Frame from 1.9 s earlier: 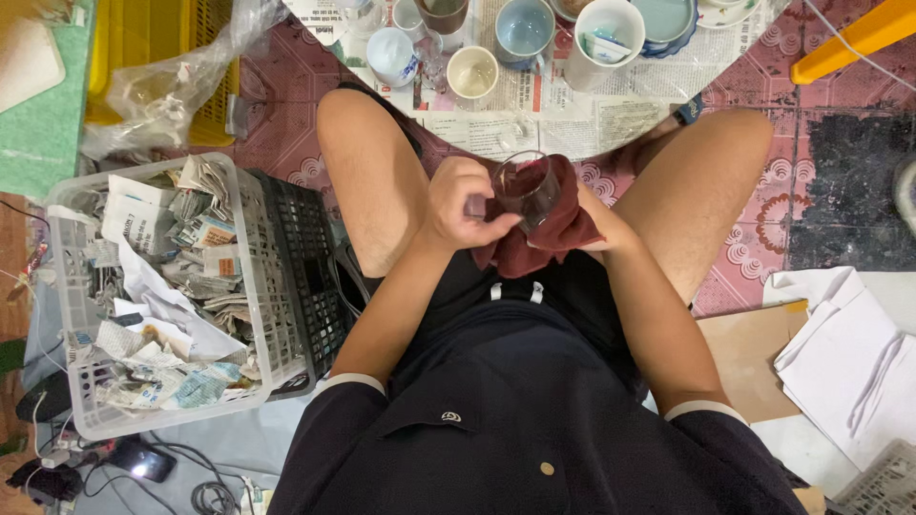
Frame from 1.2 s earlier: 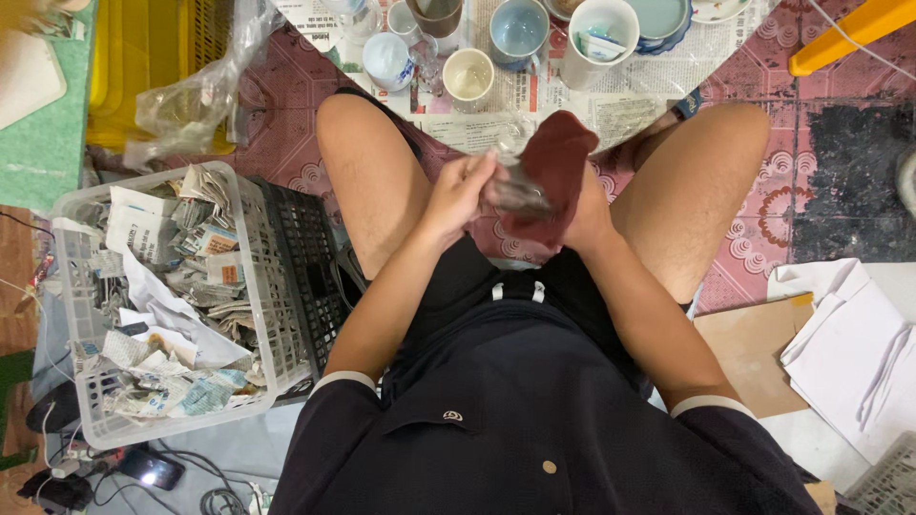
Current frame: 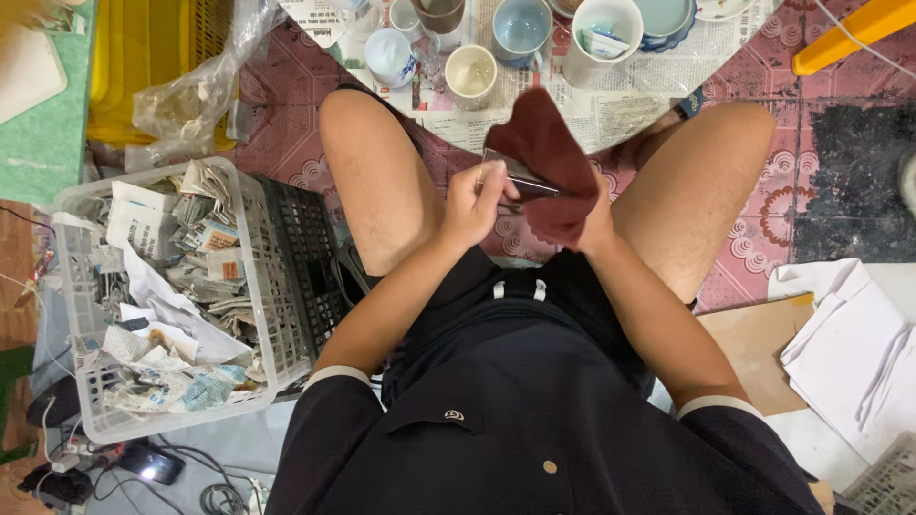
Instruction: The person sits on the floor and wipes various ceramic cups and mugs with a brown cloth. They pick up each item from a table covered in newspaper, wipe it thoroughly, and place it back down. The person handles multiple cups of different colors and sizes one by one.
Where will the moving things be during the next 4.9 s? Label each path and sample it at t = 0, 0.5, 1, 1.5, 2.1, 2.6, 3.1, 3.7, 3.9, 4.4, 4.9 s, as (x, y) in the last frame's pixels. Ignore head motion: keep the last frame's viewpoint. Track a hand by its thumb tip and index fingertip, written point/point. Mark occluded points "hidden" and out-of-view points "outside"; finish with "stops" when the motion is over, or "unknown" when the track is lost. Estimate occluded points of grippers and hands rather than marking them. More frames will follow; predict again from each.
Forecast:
clear drinking glass: (518, 183) (515, 188) (523, 192) (524, 182) (523, 179) (539, 122) (535, 32) outside outside outside outside
reddish-brown cloth: (551, 164) (540, 195) (567, 192) (553, 170) (547, 192) (580, 191) (595, 157) (585, 148) (589, 120) (597, 131) (587, 143)
left hand: (501, 168)/(510, 188) (492, 155)/(503, 181) (516, 188)/(510, 199) (493, 163)/(504, 188) (493, 156)/(505, 177) (522, 85)/(520, 109) outside outside outside (538, 2)/outside (542, 64)/(528, 49)
right hand: (554, 181)/(550, 163) (520, 204)/(527, 165) (568, 183)/(562, 168) (542, 200)/(547, 179) (530, 202)/(539, 164) (598, 179)/(581, 170) (590, 146)/(564, 146) (568, 129)/(559, 131) (626, 138)/(583, 123) (580, 125)/(550, 95) (546, 171)/(531, 135)

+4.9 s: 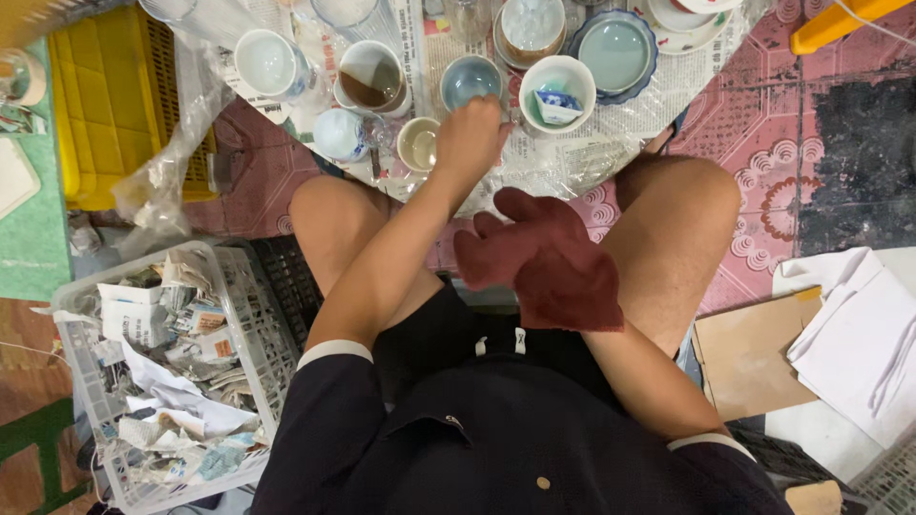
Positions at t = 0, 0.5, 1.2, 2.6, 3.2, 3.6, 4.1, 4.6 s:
reddish-brown cloth: (544, 262) (541, 260) (519, 321) (541, 281) (596, 247) (508, 258) (505, 306) (556, 245)
blue and white ceramic mug: (472, 84) (469, 64) (484, 299) (514, 250) (491, 226) (466, 244) (509, 251) (520, 236)
left hand: (506, 129)/(490, 115) (498, 92)/(478, 86) (502, 278)/(489, 278) (504, 312)/(499, 239) (449, 220)/(495, 211) (455, 228)/(496, 218) (492, 274)/(497, 224) (502, 314)/(483, 241)
right hand: (506, 294)/(488, 257) (525, 252)/(520, 215) (486, 339)/(481, 306) (515, 272)/(517, 240) (519, 302)/(514, 259) (493, 305)/(486, 274) (495, 303)/(493, 270) (580, 213)/(553, 201)

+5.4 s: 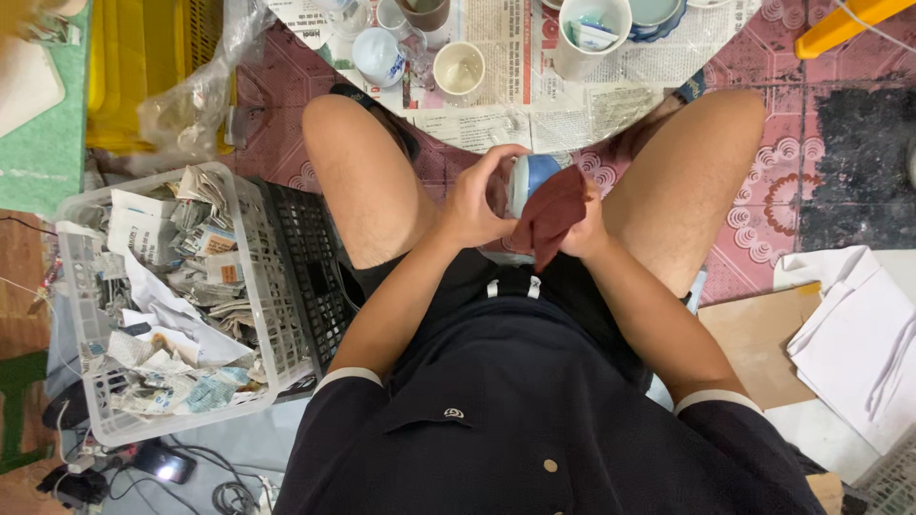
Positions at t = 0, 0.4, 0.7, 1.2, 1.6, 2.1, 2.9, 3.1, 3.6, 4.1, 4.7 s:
reddish-brown cloth: (552, 212) (513, 240) (541, 225) (559, 203) (547, 210) (569, 178) (584, 168) (571, 157) (526, 202) (554, 204) (574, 200)
blue and white ceramic mug: (532, 182) (528, 187) (542, 175) (549, 160) (523, 166) (503, 177) (500, 169) (485, 154) (502, 197) (525, 175) (553, 161)
left hand: (536, 225)/(526, 157) (512, 195)/(532, 171) (530, 210)/(531, 146) (536, 209)/(521, 133) (516, 193)/(503, 141) (515, 210)/(487, 132) (489, 203)/(478, 128) (456, 168)/(470, 119) (497, 160)/(536, 164) (529, 200)/(521, 153) (533, 197)/(510, 132)
right hand: (539, 218)/(542, 194) (519, 239)/(517, 204) (527, 223)/(538, 179) (540, 194)/(542, 160) (525, 205)/(532, 160) (546, 169)/(553, 134) (552, 167)/(551, 147) (540, 175)/(544, 144) (486, 206)/(486, 149) (521, 184)/(524, 153) (545, 171)/(548, 130)

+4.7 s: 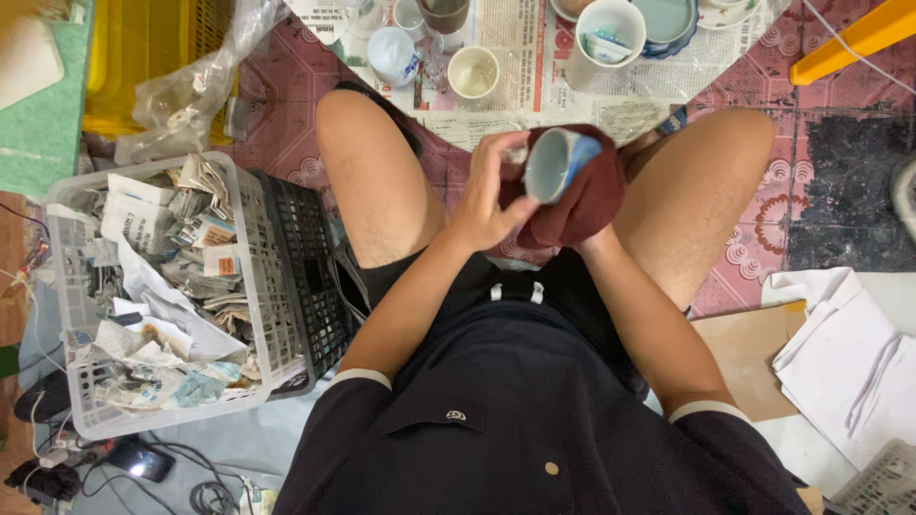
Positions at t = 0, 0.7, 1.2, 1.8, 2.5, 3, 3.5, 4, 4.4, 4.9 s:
reddish-brown cloth: (580, 203) (559, 206) (580, 202) (567, 189) (578, 201) (609, 184) (587, 181) (598, 146) (583, 221) (619, 196)
blue and white ceramic mug: (560, 164) (537, 183) (548, 187) (539, 190) (543, 181) (576, 152) (524, 165) (505, 214) (538, 213) (584, 143)
left hand: (538, 199)/(517, 134) (523, 198)/(534, 176) (533, 231)/(552, 146) (529, 185)/(529, 189) (510, 199)/(559, 163) (540, 198)/(539, 153) (511, 191)/(513, 172) (523, 247)/(491, 233) (499, 163)/(491, 100) (452, 121)/(331, 58)
right hand: (552, 174)/(556, 133) (513, 213)/(534, 141) (537, 175)/(544, 130) (522, 182)/(531, 135) (531, 208)/(542, 163) (620, 140)/(576, 138) (613, 151)/(580, 143) (549, 238)/(541, 175) (536, 246)/(536, 173) (577, 179)/(582, 134)

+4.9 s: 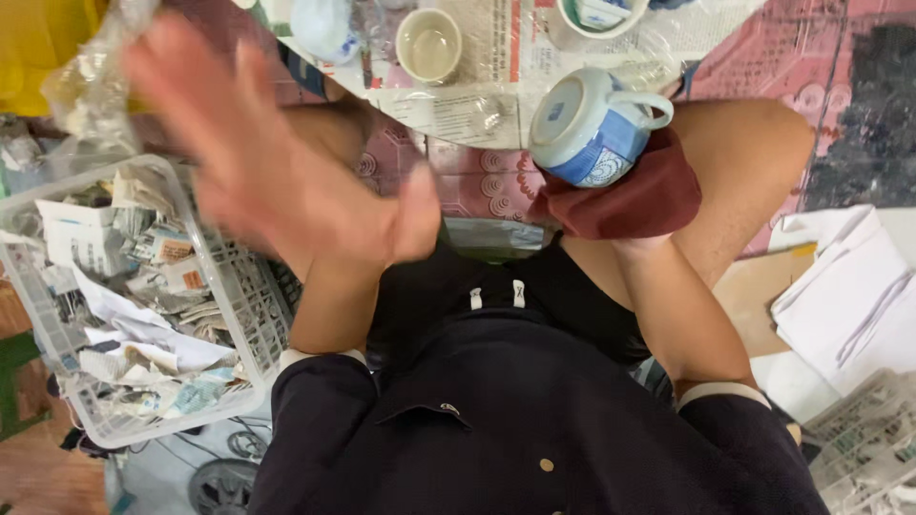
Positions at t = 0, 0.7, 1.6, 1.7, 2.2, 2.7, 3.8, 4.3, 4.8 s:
reddish-brown cloth: (630, 196) (608, 222) (563, 207) (576, 210) (583, 161) (605, 134) (568, 161) (657, 239) (540, 243)
blue and white ceramic mug: (590, 129) (548, 176) (542, 157) (555, 166) (562, 129) (558, 85) (540, 101) (552, 183) (527, 210)
left hand: (420, 163)/(224, 153) (549, 232)/(553, 118) (528, 198)/(545, 119) (542, 190)/(561, 109) (565, 105)/(572, 84) (535, 86)/(542, 29) (537, 128)/(512, 43) (529, 144)/(571, 181) (529, 202)/(546, 202)
right hand: (580, 178)/(587, 113) (515, 229)/(520, 141) (550, 167)/(543, 135) (548, 159)/(548, 128) (551, 174)/(557, 147) (560, 144)/(574, 97) (579, 124)/(575, 112) (608, 224)/(571, 202) (542, 238)/(516, 232)

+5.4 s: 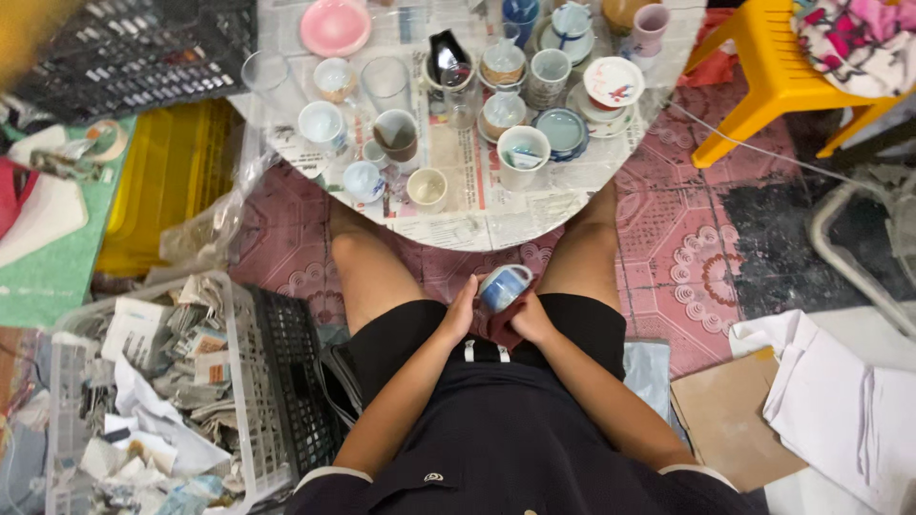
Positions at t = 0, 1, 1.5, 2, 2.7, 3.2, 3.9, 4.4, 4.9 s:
reddish-brown cloth: (495, 325) (494, 319) (496, 314) (518, 279) (463, 294) (478, 300) (483, 297) (467, 297) (474, 301)
blue and white ceramic mug: (502, 288) (490, 296) (492, 296) (457, 267) hidden hidden hidden hidden hidden
left hand: (473, 274)/(497, 275) (477, 278)/(494, 278) (488, 287)/(497, 285) (429, 260)/(473, 264) (471, 283)/(481, 263) (477, 286)/(502, 282) (482, 279)/(498, 269) (469, 280)/(481, 269) (479, 282)/(488, 270)
right hand: (497, 297)/(492, 282) (490, 293)/(479, 286) (487, 313)/(479, 300) (545, 263)/(516, 258) (474, 301)/(475, 279) (495, 314)/(486, 299) (496, 272)/(504, 284) (495, 285)/(497, 276) (519, 266)/(516, 270)

